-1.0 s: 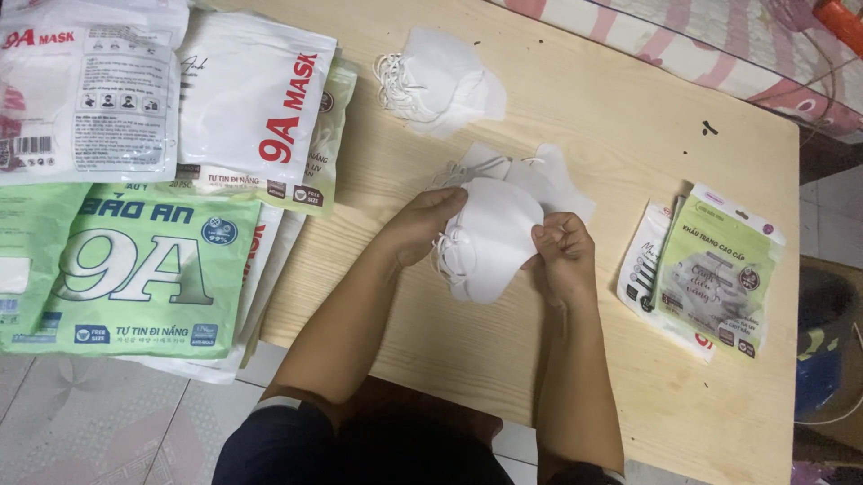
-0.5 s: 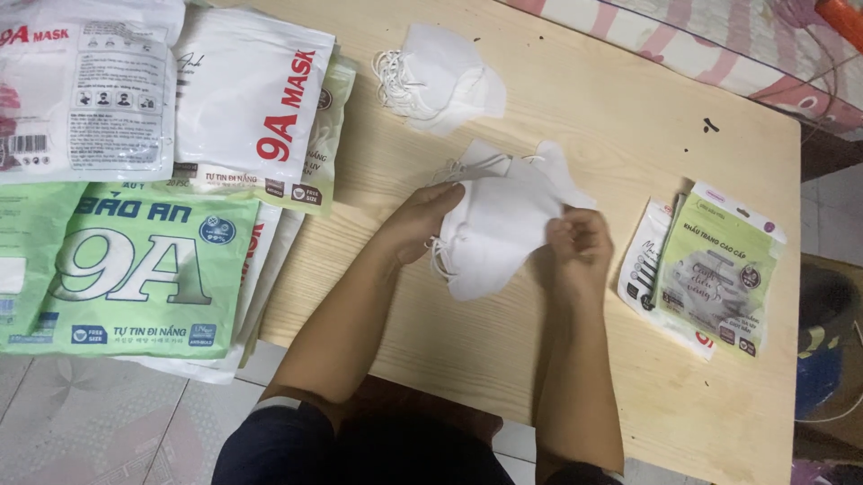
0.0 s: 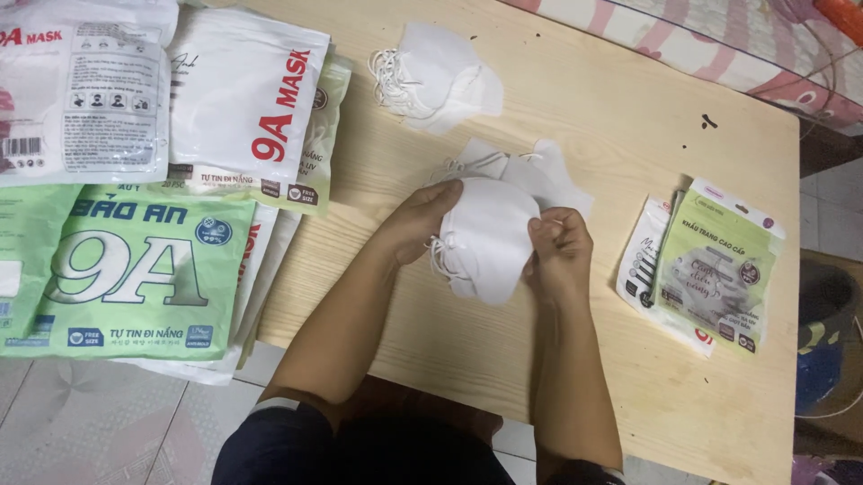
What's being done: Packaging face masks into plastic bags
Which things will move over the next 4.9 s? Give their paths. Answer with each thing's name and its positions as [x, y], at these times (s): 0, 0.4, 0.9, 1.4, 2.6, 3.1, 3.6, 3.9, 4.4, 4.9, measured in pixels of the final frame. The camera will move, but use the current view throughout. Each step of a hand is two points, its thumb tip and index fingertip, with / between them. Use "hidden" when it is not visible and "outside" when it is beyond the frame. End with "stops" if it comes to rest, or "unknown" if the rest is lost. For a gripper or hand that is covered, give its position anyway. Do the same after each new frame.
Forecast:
stack of white face masks: [487, 237] [458, 216] [470, 229] [472, 225] [449, 200] [467, 233] [470, 256] [461, 228] [449, 218] [451, 224]
white face mask: hidden [525, 210] [533, 202] [544, 219] hidden hidden hidden hidden hidden hidden
white face mask: hidden hidden hidden hidden [513, 207] [604, 244] [479, 252] hidden hidden hidden
white face mask: hidden hidden hidden hidden hidden hidden hidden hidden [519, 201] [537, 201]
left hand: [465, 181]/[481, 188] [437, 171]/[449, 168] [449, 181]/[462, 179] [461, 177]/[467, 173] [421, 158]/[428, 147] [447, 180]/[461, 174] [467, 192]/[486, 198] [439, 179]/[453, 173] [417, 163]/[431, 156] [426, 170]/[439, 167]
right hand: [537, 222]/[545, 220] [552, 215]/[579, 205] [543, 220]/[564, 202] [566, 214]/[573, 200] [516, 211]/[545, 185] [637, 216]/[638, 216] [507, 218]/[513, 214] [547, 199]/[549, 196] [520, 221]/[538, 189] [572, 204]/[576, 199]

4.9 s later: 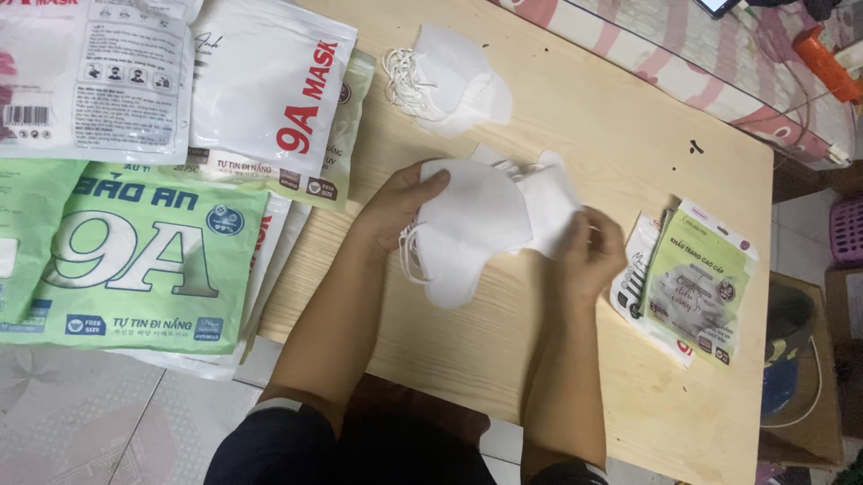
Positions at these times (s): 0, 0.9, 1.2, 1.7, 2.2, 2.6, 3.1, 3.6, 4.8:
stack of white face masks: [467, 226] [481, 259] [478, 257] [480, 256] [446, 198] [460, 208] [469, 237] [479, 230] [474, 236]
white face mask: [547, 210] [494, 256] [490, 253] [488, 254] hidden hidden hidden hidden hidden
white face mask: hidden hidden hidden hidden [504, 205] [528, 200] [533, 237] hidden hidden
left hand: [448, 172]/[458, 169] [478, 191]/[491, 202] [477, 188]/[490, 202] [474, 186]/[488, 198] [426, 149]/[437, 141] [438, 160]/[447, 151] [475, 181]/[477, 176] [469, 183]/[471, 173] [468, 187]/[476, 179]
right hand: [582, 215]/[586, 210] [539, 224]/[544, 222] [542, 224]/[546, 222] [535, 224]/[537, 220] [517, 217]/[543, 206] [542, 214]/[559, 204] [570, 219]/[574, 219] [547, 208]/[545, 209] [580, 220]/[593, 214]

